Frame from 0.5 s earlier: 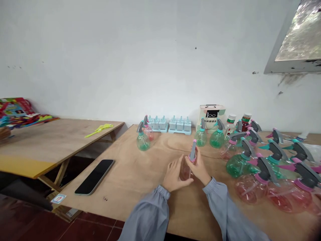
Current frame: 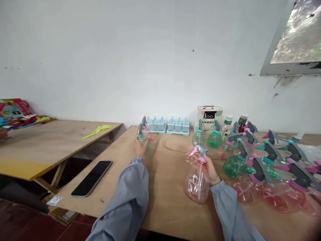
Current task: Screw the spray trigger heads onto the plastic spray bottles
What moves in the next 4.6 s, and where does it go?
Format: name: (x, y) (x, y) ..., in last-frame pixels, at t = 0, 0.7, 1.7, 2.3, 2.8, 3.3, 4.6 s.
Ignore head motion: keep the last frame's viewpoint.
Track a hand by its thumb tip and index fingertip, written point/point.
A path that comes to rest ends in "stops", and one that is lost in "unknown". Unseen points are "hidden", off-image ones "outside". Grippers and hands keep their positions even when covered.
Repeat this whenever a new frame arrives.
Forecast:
pink spray bottle with grey and pink trigger: (198, 177) (198, 177) (197, 178) (204, 150) (201, 151) (203, 148) (203, 148)
green spray bottle with grey and teal trigger: (142, 137) (169, 152) (170, 153) (170, 154) (171, 155) hidden (188, 172)
pink spray bottle with grey and pink trigger: (147, 131) (147, 131) (147, 131) (147, 131) (147, 131) (147, 131) (163, 155)
left hand: (148, 140)/(139, 136) (173, 157)/(165, 149) (173, 157)/(165, 149) (173, 157)/(165, 149) (173, 160)/(166, 150) (158, 144)/(153, 135) (168, 163)/(167, 154)
right hand: (202, 152)/(190, 150) (204, 154)/(195, 155) (205, 155)/(194, 152) (199, 142)/(201, 137) (191, 153)/(202, 144) unknown

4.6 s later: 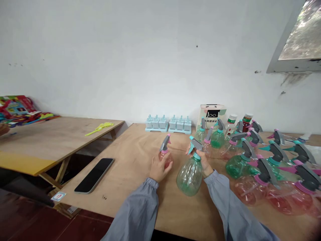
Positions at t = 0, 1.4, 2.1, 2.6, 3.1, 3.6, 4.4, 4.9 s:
green spray bottle with grey and teal trigger: (190, 172) (207, 172) (211, 172) (210, 172) (210, 172) (210, 171) (209, 172) (206, 170)
pink spray bottle with grey and pink trigger: (165, 153) (165, 157) (174, 166) (178, 169) (184, 170) (186, 166) (157, 149) (150, 139)
left hand: (170, 162)/(169, 152) (169, 164)/(164, 154) (174, 152)/(177, 141) (181, 150)/(180, 150) (185, 145)/(184, 149) (183, 146)/(183, 145) (161, 140)/(157, 137) (153, 142)/(147, 137)
right hand: (195, 148)/(187, 149) (209, 156)/(210, 152) (211, 166)/(220, 159) (209, 166)/(217, 160) (210, 166)/(217, 160) (209, 165)/(216, 160) (209, 165)/(213, 164) (203, 169)/(209, 162)

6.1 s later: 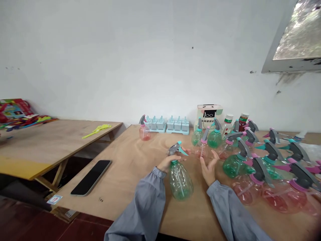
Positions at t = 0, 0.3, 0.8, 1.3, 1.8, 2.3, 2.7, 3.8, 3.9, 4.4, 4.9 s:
green spray bottle with grey and teal trigger: (198, 135) (198, 135) (198, 135) (198, 135) (198, 135) (198, 135) (198, 135) (198, 134) (198, 135) (196, 149) (195, 158)
pink spray bottle with grey and pink trigger: (203, 149) (203, 149) (203, 148) (202, 148) (201, 149) (200, 149) (199, 151) (166, 165) (167, 168) (171, 165) (168, 166)
green spray bottle with grey and teal trigger: (180, 176) (181, 180) (183, 179) (182, 177) (155, 152) (137, 150) (138, 138) stops
left hand: (181, 155)/(184, 150) (185, 155)/(187, 155) (185, 153)/(185, 156) (184, 151)/(184, 151) (159, 139)/(159, 135) (140, 145)/(135, 141) (142, 140)/(134, 135) (168, 156)/(169, 149) (167, 155)/(167, 151) (170, 154)/(169, 151) (166, 153)/(166, 146)
right hand: (201, 158)/(211, 151) (199, 154)/(213, 147) (196, 155)/(210, 148) (195, 156)/(209, 148) (196, 155)/(208, 148) (195, 155)/(207, 147) (192, 159)/(205, 148) (192, 139)/(205, 138) (192, 139)/(204, 138) (191, 156)/(203, 151) (190, 167)/(203, 159)

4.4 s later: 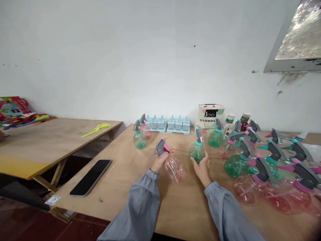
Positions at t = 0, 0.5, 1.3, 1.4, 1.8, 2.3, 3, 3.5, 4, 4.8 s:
green spray bottle with grey and teal trigger: (197, 149) (197, 158) (196, 159) (195, 159) (195, 159) (195, 160) (192, 164) (179, 173) (182, 175) (186, 178)
pink spray bottle with grey and pink trigger: (173, 165) (170, 167) (141, 159) (137, 158) (129, 153) (132, 148) stops
pink spray bottle with grey and pink trigger: (251, 185) (251, 185) (251, 185) (251, 185) (251, 185) (251, 185) (251, 185) (251, 185) (219, 169) (203, 160)
right hand: (192, 156)/(204, 151) (191, 167)/(204, 160) (190, 168)/(202, 160) (190, 168)/(202, 159) (190, 168)/(202, 159) (189, 168)/(201, 160) (191, 173)/(199, 159) (251, 193)/(279, 184) (215, 173)/(219, 163) (199, 165)/(206, 154)

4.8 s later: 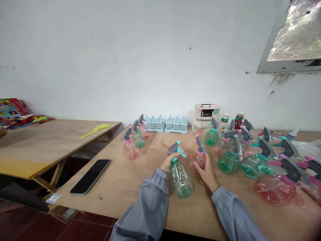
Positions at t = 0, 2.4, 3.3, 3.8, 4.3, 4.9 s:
green spray bottle with grey and teal trigger: (181, 174) (119, 160) stops
pink spray bottle with grey and pink trigger: (199, 157) (185, 163) (183, 171) (185, 166) (173, 160) (156, 149)
green spray bottle with grey and teal trigger: (230, 159) (230, 159) (219, 158) stops
left hand: (180, 151)/(181, 151) (188, 153)/(185, 144) (183, 156)/(184, 152) (179, 152)/(178, 149) (176, 146)/(175, 144) (162, 146)/(152, 138)
right hand: (195, 162)/(201, 152) (210, 163)/(225, 157) (213, 157)/(226, 153) stops

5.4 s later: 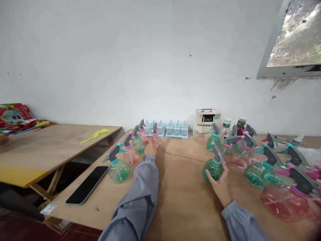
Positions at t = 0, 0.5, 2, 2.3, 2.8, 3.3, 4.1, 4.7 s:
green spray bottle with grey and teal trigger: (213, 167) (207, 172) (178, 190) (178, 183) (178, 182) (152, 155) (152, 144) (153, 144)
pink spray bottle with grey and pink trigger: (226, 151) (226, 151) (226, 151) (225, 155) (223, 156) (221, 156) (215, 156) (194, 167)
left hand: (160, 144)/(151, 139) (160, 135)/(152, 133) (180, 162)/(185, 165) (176, 156)/(178, 159) (178, 159)/(179, 159) (156, 143)/(154, 143) (155, 133)/(141, 129) (193, 161)/(188, 150)
right hand: (207, 170)/(220, 163) (198, 177)/(213, 167) (217, 158)/(232, 154) (216, 159)/(231, 154) (215, 159)/(228, 154) (213, 160)/(225, 154) (207, 162)/(217, 156) (184, 175)/(195, 160)

